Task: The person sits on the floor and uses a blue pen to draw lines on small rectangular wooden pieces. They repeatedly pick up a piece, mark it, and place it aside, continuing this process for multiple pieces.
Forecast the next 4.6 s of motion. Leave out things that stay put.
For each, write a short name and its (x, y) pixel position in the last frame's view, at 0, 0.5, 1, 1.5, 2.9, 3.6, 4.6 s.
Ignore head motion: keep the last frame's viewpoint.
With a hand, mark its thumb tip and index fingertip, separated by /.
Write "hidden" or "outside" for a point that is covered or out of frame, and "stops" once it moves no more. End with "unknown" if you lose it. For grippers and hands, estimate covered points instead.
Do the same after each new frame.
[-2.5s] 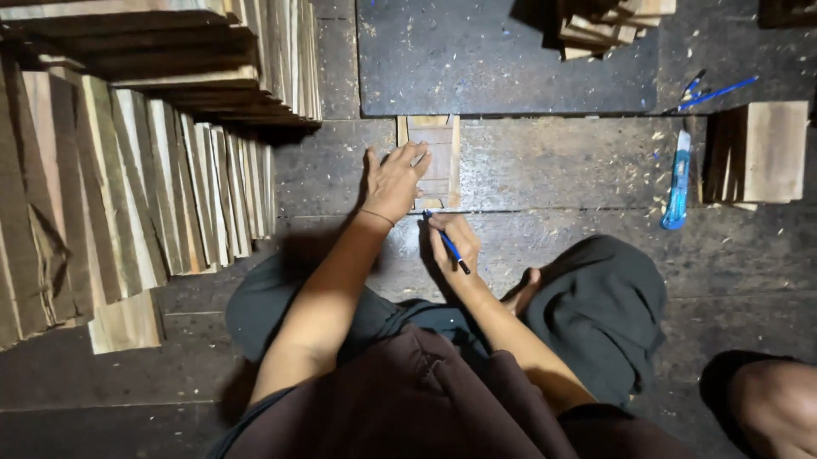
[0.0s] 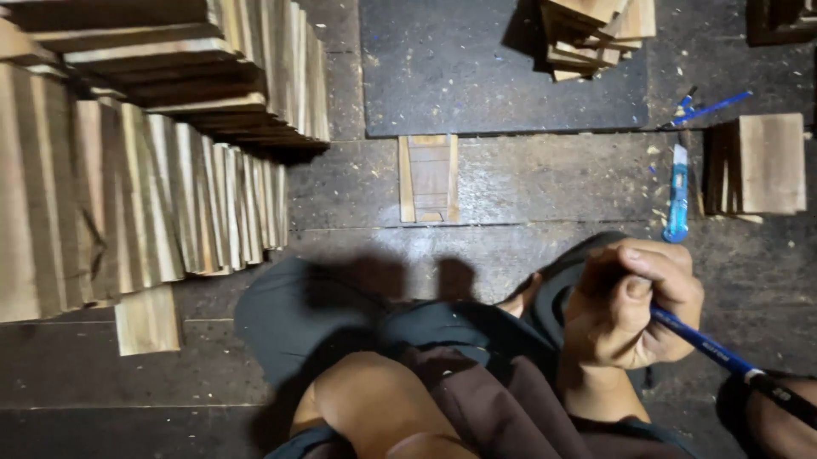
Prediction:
blue pencil: (715, 353) (656, 306) (576, 207) (512, 182) (499, 189) (502, 187) outside
thin notched tracing template: (429, 177) (429, 177) (429, 177) (429, 177) (495, 181) stops
pale rectangular wooden piece: (428, 180) (428, 180) (428, 180) (428, 180) (427, 182) (173, 352) (140, 322)
wooden piece with reddish-brown streak: (590, 5) (590, 5) (590, 5) (590, 5) (590, 5) (590, 5) outside
right hand: (642, 284)/(631, 264) (606, 256)/(596, 236) (550, 185)/(539, 178) (500, 190)/(494, 183) (478, 212)/(509, 192) (481, 208)/(513, 191) (532, 1)/outside

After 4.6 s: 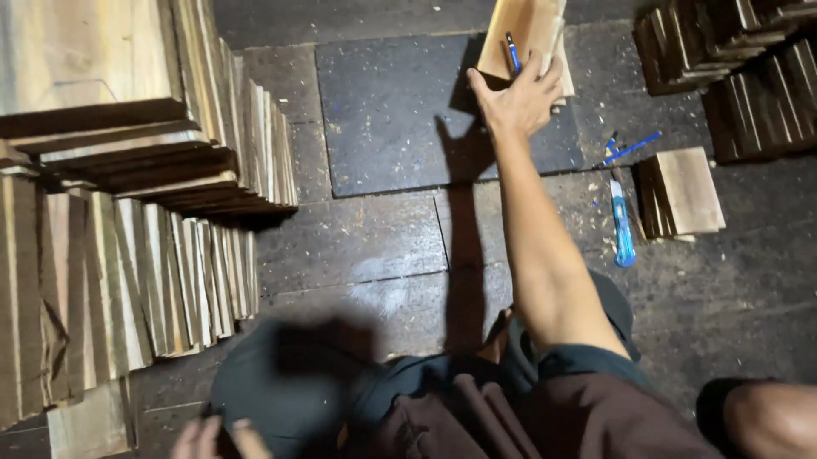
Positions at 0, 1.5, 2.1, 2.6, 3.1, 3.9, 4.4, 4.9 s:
blue pencil: (514, 57) (404, 264) (460, 237) (406, 243) (414, 237) (410, 250) stops
thin notched tracing template: (465, 226) (465, 226) (466, 221) (402, 237) (395, 239) (397, 234) stops
wooden piece with reddish-brown streak: (521, 36) (400, 243) (403, 231) (403, 227) (393, 231) stops
left hand: (239, 419)/(212, 418) (394, 278)/(376, 247) (408, 279)/(382, 234) (389, 279)/(373, 234) (385, 276)/(370, 238) (396, 280)/(385, 235) stops
right hand: (472, 72)/(534, 53) (402, 292)/(413, 261) (448, 258)/(478, 228) (391, 268)/(422, 241) (406, 263)/(421, 239) (400, 271)/(417, 254) (400, 275)/(419, 245) (400, 275)/(415, 242)

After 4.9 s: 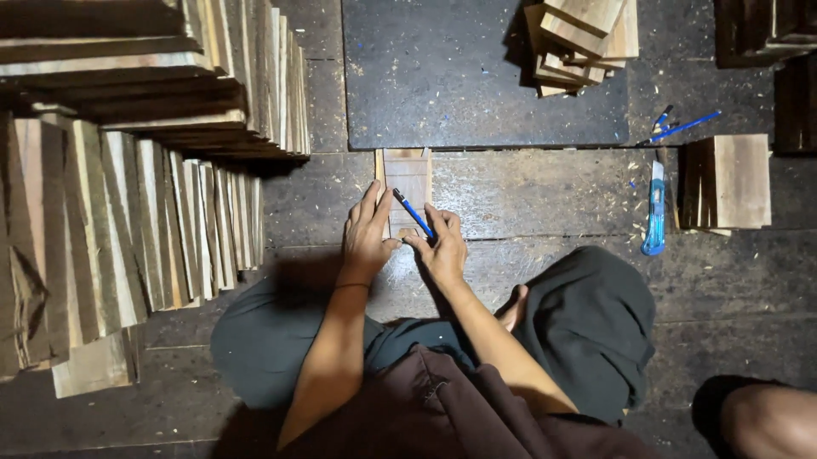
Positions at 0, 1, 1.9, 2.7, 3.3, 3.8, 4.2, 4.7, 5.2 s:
blue pencil: (415, 215) (455, 178) (466, 200) (467, 175) (449, 250) (385, 213) (376, 214) (378, 217) (381, 231)
left hand: (401, 248)/(392, 190) (409, 225)/(399, 188) (408, 225)/(400, 187) (407, 224)/(399, 187) (402, 198)/(401, 187) (405, 155)/(417, 112) (396, 163)/(423, 84) (399, 162)/(425, 72) (401, 169)/(420, 72)
right hand: (407, 239)/(427, 206) (442, 167)/(447, 163) (447, 196)/(455, 204) (446, 164)/(450, 177) (437, 246)/(435, 241) (381, 209)/(377, 203) (381, 185)/(379, 186) (392, 198)/(381, 170) (395, 218)/(383, 197)

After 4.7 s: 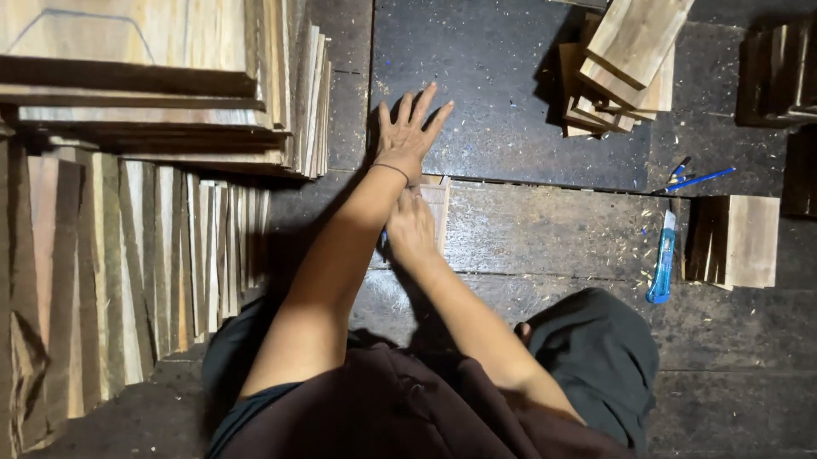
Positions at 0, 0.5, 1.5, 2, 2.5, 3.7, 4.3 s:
blue pencil: (384, 240) (386, 254) (480, 251) (444, 191) (440, 181) (489, 271) (407, 305)
left hand: (413, 186)/(451, 100) (414, 195)/(447, 100) (413, 199)/(409, 198) (415, 249)/(414, 209) (417, 251)/(414, 213) (412, 233)/(418, 209) (408, 242)/(414, 205)
right hand: (400, 221)/(393, 192) (403, 242)/(393, 220) (462, 240)/(464, 238) (421, 183)/(427, 180) (416, 178)/(422, 179) (467, 254)/(469, 253) (393, 294)/(392, 293)

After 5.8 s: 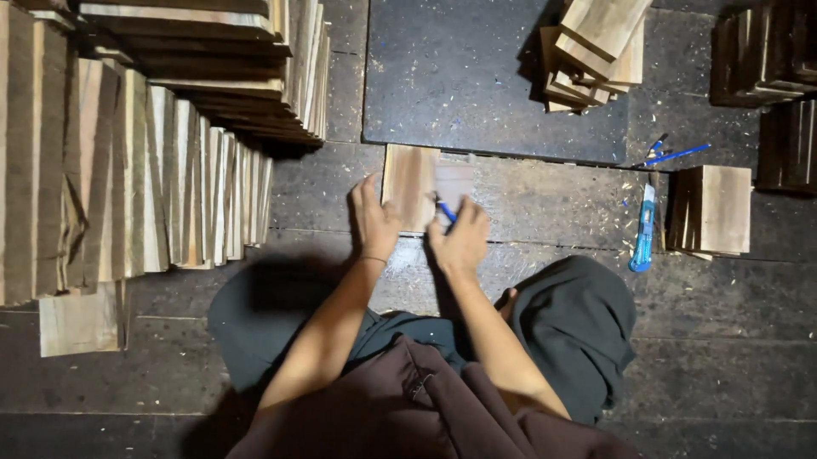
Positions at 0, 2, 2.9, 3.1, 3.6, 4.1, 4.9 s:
blue pencil: (446, 210) (584, 35) (530, 175) (518, 172) (476, 190) (457, 203) (419, 195)
thin notched tracing template: (453, 191) (469, 202) hidden hidden hidden (470, 195) (410, 191)
wooden piece with reddish-brown streak: (408, 187) hidden (74, 316) stops
wooden piece with dark grain: (605, 20) outside (547, 84) (487, 98) (436, 201) (413, 201) (404, 190)
right hand: (434, 221)/(465, 198) (550, 36)/(620, 31) (583, 136)/(530, 134) (542, 137)/(503, 147) (441, 204)/(455, 179) (444, 220)/(456, 205) (395, 220)/(431, 192)

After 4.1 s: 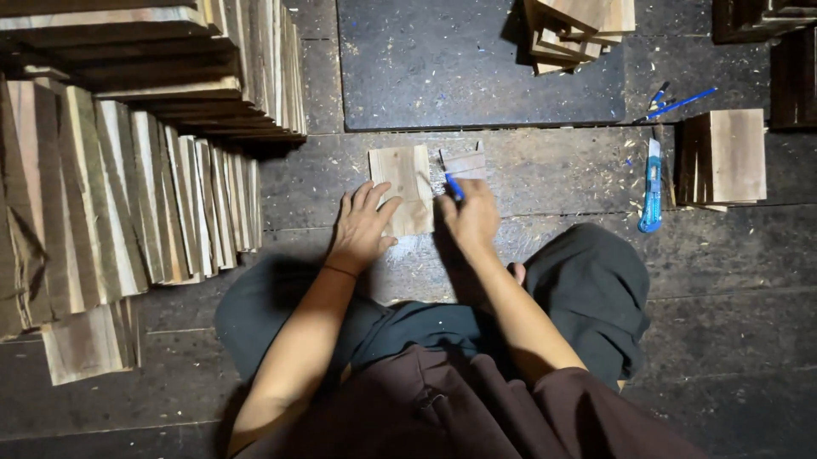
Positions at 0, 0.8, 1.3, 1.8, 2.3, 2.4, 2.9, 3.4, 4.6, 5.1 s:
blue pencil: (453, 184) (411, 180) (421, 198) (419, 196) (436, 192) (428, 192) (485, 176) (473, 185) (432, 178) (450, 159)
thin notched tracing template: (465, 175) (400, 178) (394, 175) (398, 171) stops
wooden piece with dark grain: (401, 190) (397, 173) stops
left hand: (395, 241)/(398, 201) (383, 224)/(372, 175) (395, 227)/(382, 174) (397, 219)/(384, 168) (394, 209)/(381, 167) (399, 211)/(387, 170) (404, 210)/(397, 173) (405, 210)/(396, 172) (405, 210)/(393, 168) (404, 210)/(391, 168)
right hand: (442, 203)/(452, 186) (390, 209)/(423, 176) (408, 219)/(422, 195) (410, 213)/(420, 191) (417, 209)/(432, 188) (411, 211)/(426, 186) (462, 170)/(459, 174) (462, 160)/(455, 150) (422, 176)/(422, 160) (449, 148)/(449, 149)

